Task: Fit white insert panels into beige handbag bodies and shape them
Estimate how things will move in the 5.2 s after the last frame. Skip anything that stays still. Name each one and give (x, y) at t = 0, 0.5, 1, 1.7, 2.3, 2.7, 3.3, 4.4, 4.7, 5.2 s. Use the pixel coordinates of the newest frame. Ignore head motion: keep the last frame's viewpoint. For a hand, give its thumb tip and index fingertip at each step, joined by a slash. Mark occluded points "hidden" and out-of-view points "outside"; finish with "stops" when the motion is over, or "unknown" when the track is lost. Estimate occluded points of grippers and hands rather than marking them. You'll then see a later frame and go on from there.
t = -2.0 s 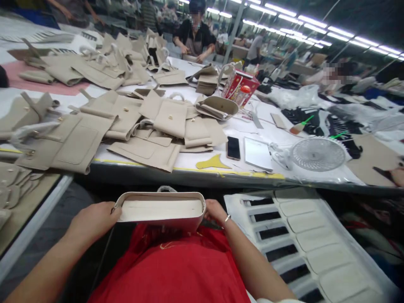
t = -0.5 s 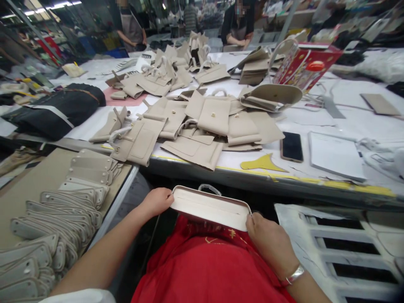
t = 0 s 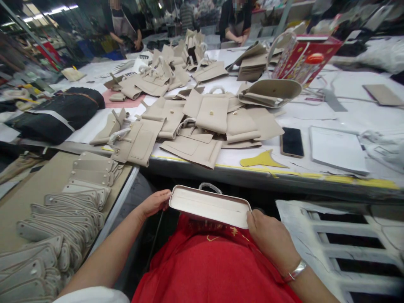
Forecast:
beige handbag with white insert: (210, 207) (211, 206) (207, 205) (201, 205) (203, 203) (206, 205) (206, 206) (210, 210) (208, 209) (204, 207)
left hand: (172, 193)/(171, 200) (177, 193)/(170, 200) (179, 196)/(168, 199) (233, 233)/(240, 221) (236, 239)/(246, 217) (171, 192)/(167, 196) (178, 195)/(173, 198) unknown
right hand: (252, 220)/(252, 222) (250, 217)/(251, 221) (250, 215)/(253, 223) (251, 209)/(249, 221) (241, 210)/(250, 220) (240, 209)/(249, 224) (242, 212)/(253, 222) (236, 206)/(240, 207) (229, 203)/(236, 201) (211, 198)/(218, 194)

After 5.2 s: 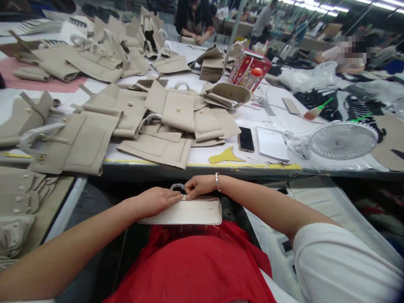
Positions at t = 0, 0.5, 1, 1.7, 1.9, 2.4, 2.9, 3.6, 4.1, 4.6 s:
left hand: (171, 202)/(183, 198) (144, 202)/(157, 198) (144, 205)/(156, 198) (187, 231)/(190, 227) (184, 233)/(190, 228) (187, 228)/(187, 226) (186, 223)/(184, 224) (174, 217)/(172, 216) (152, 214)/(151, 218) (138, 218)/(144, 212)
right hand: (186, 200)/(193, 195) (158, 201)/(164, 195) (163, 203)/(170, 196) (216, 233)/(214, 232) (215, 233)/(213, 234) (212, 225)/(212, 220) (209, 221)/(208, 241) (184, 215)/(178, 228) (165, 214)/(155, 229) (143, 220)/(135, 248)

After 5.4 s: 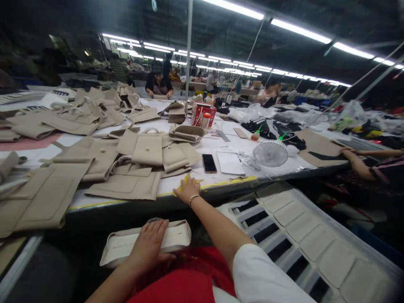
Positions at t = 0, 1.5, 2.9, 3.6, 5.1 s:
beige handbag with white insert: (145, 242) (148, 245) (151, 244) (149, 240) (138, 249)
yellow plastic shaping tool: (184, 183) (192, 227) (184, 232) (192, 212) (185, 238)
left hand: (171, 255)/(168, 223) (178, 200)/(184, 215) (173, 221)/(173, 230) (160, 251)/(158, 221) (174, 256)/(177, 217)
right hand: (175, 190)/(183, 181) (186, 215)/(195, 220) (173, 218)/(180, 219) (187, 205)/(193, 207) (184, 229)/(190, 231)

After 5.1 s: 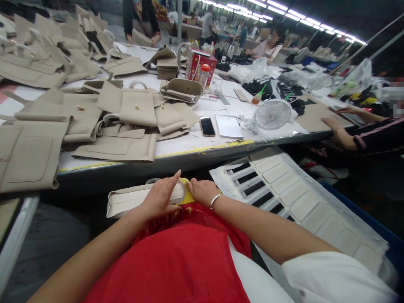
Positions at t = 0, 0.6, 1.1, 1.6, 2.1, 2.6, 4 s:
yellow plastic shaping tool: (187, 193) (200, 158) (182, 164) (191, 170) (197, 173) (199, 173) (163, 170)
left hand: (179, 205)/(181, 171) (191, 202)/(183, 178) (191, 201)/(183, 182) (189, 203)/(182, 182) (182, 200)/(180, 180) (182, 205)/(181, 182) (183, 206)/(176, 183)
right hand: (187, 183)/(192, 185) (195, 151)/(189, 160) (186, 152)/(180, 165) (193, 159)/(183, 173) (194, 166)/(188, 174) (193, 172)/(190, 175) (154, 162)/(162, 172)

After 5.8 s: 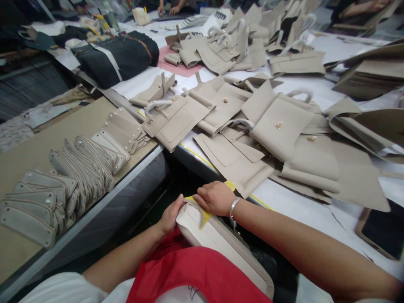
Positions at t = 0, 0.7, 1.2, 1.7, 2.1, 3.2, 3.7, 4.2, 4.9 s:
beige handbag with white insert: (222, 245) (222, 249) (212, 248) (213, 248) (214, 249) (222, 245) (224, 249) (227, 254) (214, 240)
yellow plastic shaping tool: (205, 208) (210, 221) (216, 230) (190, 254) (177, 246) (176, 232) (169, 223) (174, 225) (326, 239)
left hand: (181, 196)/(191, 204) (192, 203)/(199, 199) (188, 202)/(196, 199) (181, 192)/(197, 200) (171, 188)/(195, 196) (194, 199)/(200, 199) (205, 212)/(207, 209) (212, 203)/(207, 206) (191, 209)/(196, 199)
right hand: (194, 197)/(202, 198) (201, 206)/(209, 208) (208, 212)/(217, 222) (183, 258)/(184, 257) (172, 241)/(170, 244) (180, 228)/(173, 228) (175, 222)/(168, 225) (180, 227)/(172, 231) (356, 250)/(340, 256)

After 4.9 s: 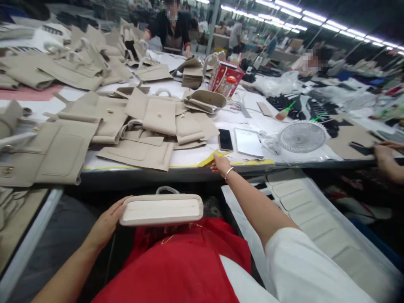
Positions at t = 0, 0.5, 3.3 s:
right hand: (215, 154)/(213, 161) (198, 199)/(192, 196) unknown

